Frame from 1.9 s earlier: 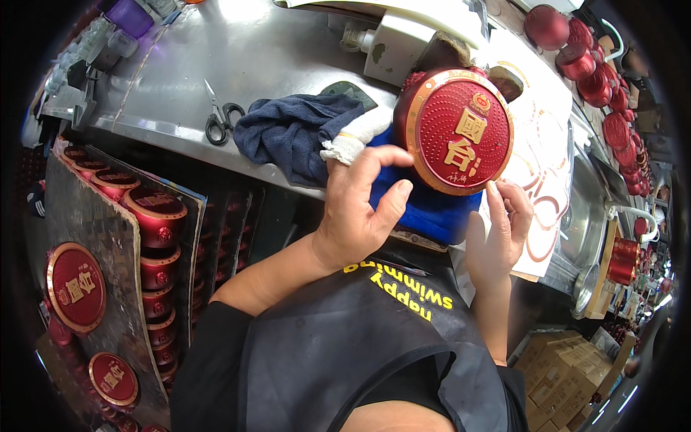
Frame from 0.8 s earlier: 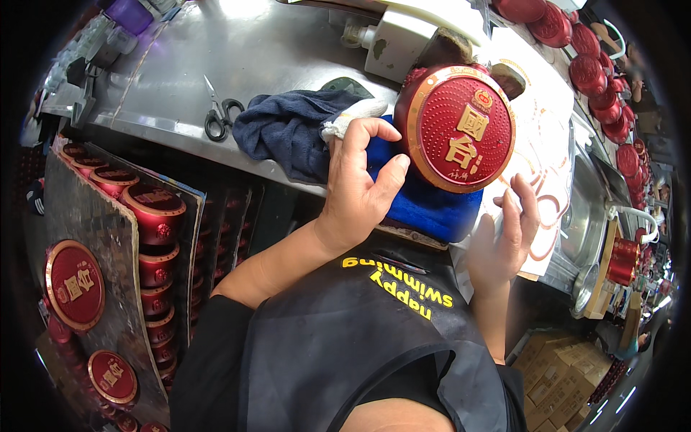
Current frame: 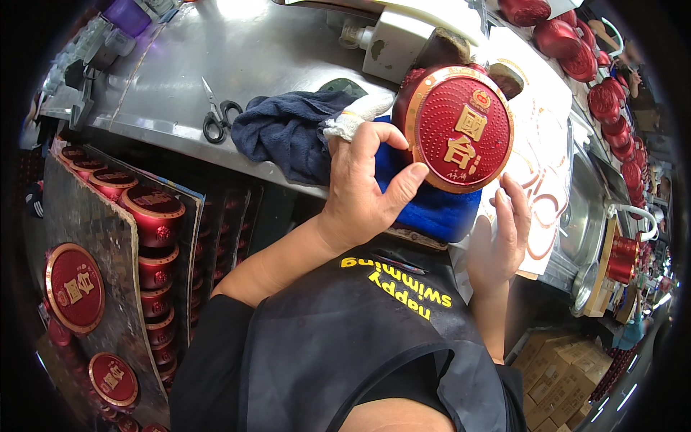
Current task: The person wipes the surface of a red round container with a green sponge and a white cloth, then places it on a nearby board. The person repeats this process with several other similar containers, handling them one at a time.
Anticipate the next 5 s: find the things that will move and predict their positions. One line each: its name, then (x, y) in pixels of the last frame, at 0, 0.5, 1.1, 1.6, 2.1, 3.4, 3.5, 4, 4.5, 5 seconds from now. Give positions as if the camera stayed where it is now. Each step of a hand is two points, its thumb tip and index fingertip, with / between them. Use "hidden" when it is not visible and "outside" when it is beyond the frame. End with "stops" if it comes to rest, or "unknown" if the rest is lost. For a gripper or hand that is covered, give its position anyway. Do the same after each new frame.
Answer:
left hand: (415, 166)/(396, 141) (408, 164)/(395, 158) (410, 162)/(392, 157) (413, 162)/(396, 149) (407, 161)/(395, 141) (402, 157)/(391, 150) (402, 157)/(391, 150) (399, 156)/(389, 151) (398, 150)/(390, 143) (406, 125)/(391, 101)
right hand: (482, 214)/(493, 190) (470, 217)/(471, 189) (441, 220)/(435, 192) unknown

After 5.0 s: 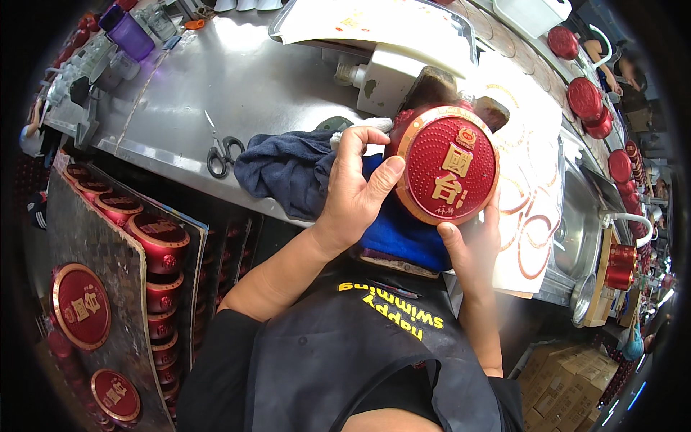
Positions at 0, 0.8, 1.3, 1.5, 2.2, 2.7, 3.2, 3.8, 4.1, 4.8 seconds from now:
left hand: (397, 163)/(383, 140) (404, 147)/(391, 124) (404, 167)/(386, 125) (403, 172)/(385, 126) (395, 151)/(387, 115) (400, 173)/(385, 127) (411, 201)/(384, 136) (413, 203)/(384, 131) (416, 207)/(385, 132) (413, 205)/(375, 131)

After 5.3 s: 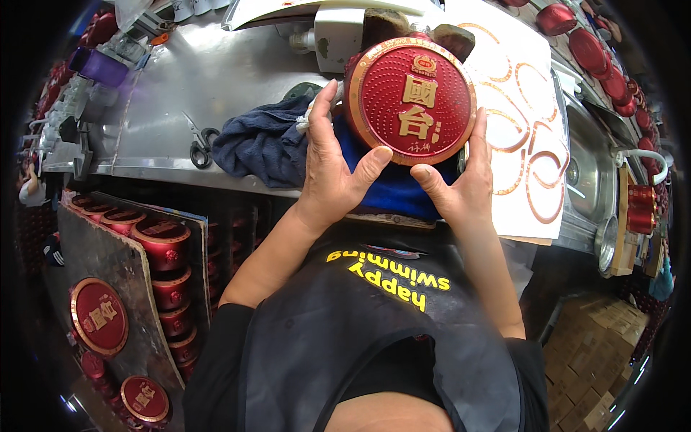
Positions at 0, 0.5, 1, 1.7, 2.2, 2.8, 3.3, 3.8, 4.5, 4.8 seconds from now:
green flat scraper: hidden hidden hidden (497, 172) (481, 170) (486, 175) (496, 156) (469, 68) (368, 130) (393, 148)
left hand: (390, 152)/(330, 84) (390, 155)/(329, 85) (388, 155)/(324, 86) (403, 194)/(428, 179) (399, 180)/(428, 166) (409, 189)/(444, 179) (449, 109)/(468, 66) (369, 92)/(362, 48) (396, 172)/(339, 79) (396, 166)/(345, 78)
right hand: (405, 168)/(480, 114) (416, 162)/(478, 111) (434, 151)/(469, 109) (496, 162)/(504, 140) (479, 156)/(486, 142) (485, 163)/(492, 149) (495, 139)/(499, 129) (460, 43)/(460, 39) (375, 122)/(372, 107) (352, 74)/(355, 62)

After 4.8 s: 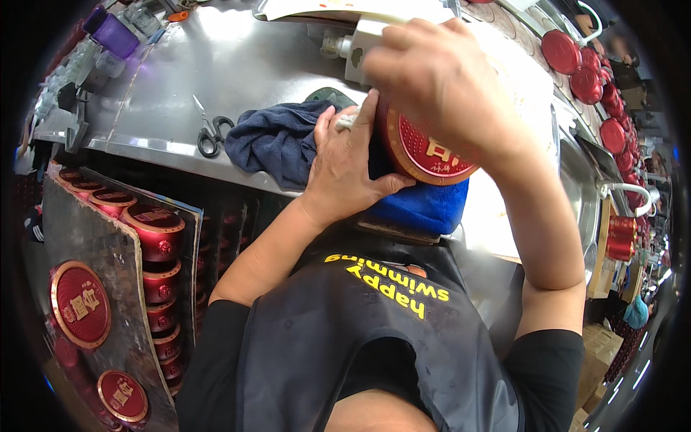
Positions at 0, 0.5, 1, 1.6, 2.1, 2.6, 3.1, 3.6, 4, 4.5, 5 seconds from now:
green flat scraper: (416, 166) (441, 194) (459, 190) (476, 178) (468, 182) (487, 146) (488, 106) (445, 45) (418, 210) (405, 89) (451, 167)
left hand: (406, 181)/(375, 92) (411, 169)/(364, 85) (407, 165)/(366, 83) (401, 221)/(425, 187) (392, 231)/(390, 170) (395, 229)/(378, 162) (393, 236)/(377, 170) (400, 229)/(369, 156) (402, 213)/(354, 138) stops
right hand: (391, 92)/(396, 81) (439, 199)/(449, 186) (459, 183)/(470, 173) (473, 169)/(481, 161) (453, 185)/(464, 174) (485, 141)/(488, 129) (485, 94)/(484, 92) (435, 42)/(443, 36) (437, 214)/(427, 199) (402, 87)/(416, 69) (445, 170)/(461, 159)

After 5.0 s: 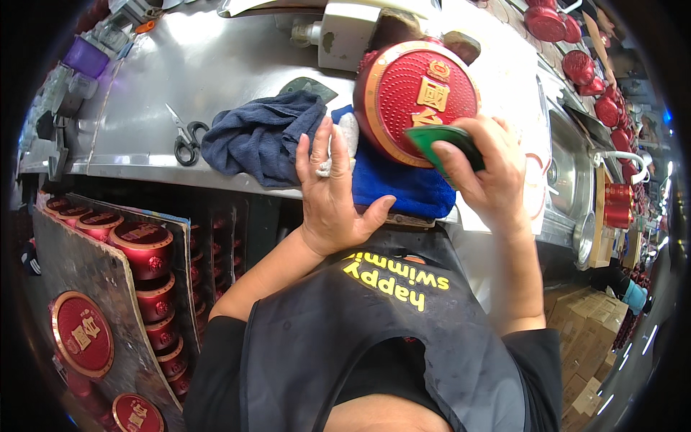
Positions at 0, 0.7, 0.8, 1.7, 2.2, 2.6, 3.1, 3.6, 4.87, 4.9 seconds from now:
green flat scraper: (441, 146) (488, 164) (488, 164) (495, 166) (424, 50) (411, 54) (512, 110) (516, 153) (501, 162) (501, 163)
dark blue-grey cloth: (259, 137) (259, 137) (294, 148) (325, 111) (320, 120) (321, 115) (335, 95) (330, 84) (338, 114) (335, 114)
left hand: (392, 199)/(336, 127) (304, 128)/(292, 91) (283, 113)/(278, 100) (322, 71)/(338, 50) (294, 93)/(316, 73) (305, 78)/(324, 66) (383, 45)/(397, 32) (419, 117)/(438, 96) (424, 66)/(431, 51) (426, 69)/(432, 56)
right hand: (434, 150)/(450, 137) (495, 162)/(498, 153) (498, 164)/(500, 155) (501, 165)/(499, 159) (445, 73)/(447, 58) (426, 82)/(420, 61) (514, 104)/(515, 93) (523, 149)/(523, 135) (506, 156)/(503, 147) (507, 156)/(504, 147)

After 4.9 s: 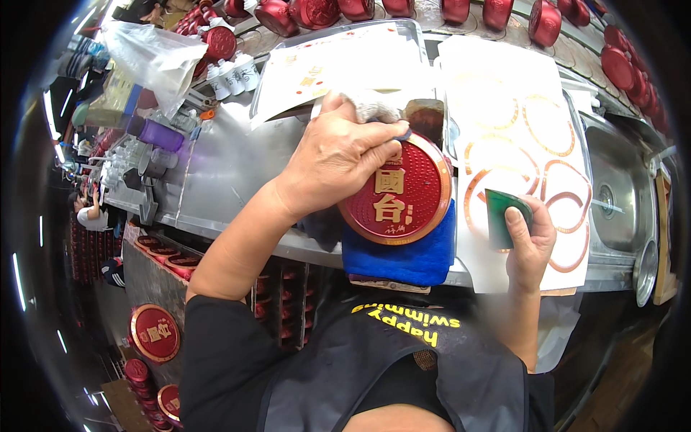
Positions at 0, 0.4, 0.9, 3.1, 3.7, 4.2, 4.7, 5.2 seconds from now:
red round container with gold rim and lettering: (393, 187) (393, 187) (393, 187) (375, 226) outside (185, 428) (190, 429) outside
green flat scraper: (505, 218) (512, 222) (514, 237) hidden hidden hidden hidden hidden
dark blue-grey cloth: (327, 205) (349, 189) (342, 175) (313, 207) stops
plain red round container: hidden hidden hidden (501, 9) outside (339, 44) (228, 131) (265, 121)
left hand: (391, 150)/(398, 133) (411, 163)/(434, 146) (415, 226)/(443, 214) (385, 253)/(327, 200) outside (181, 429)/outside (189, 431)/outside outside
right hand: (510, 210)/(509, 199) (518, 214)/(518, 203) (519, 229)/(520, 214) (514, 15)/(517, 9) (480, 157)/(478, 143) (483, 41)/(477, 32) (188, 104)/(199, 89) (252, 93)/(254, 85)

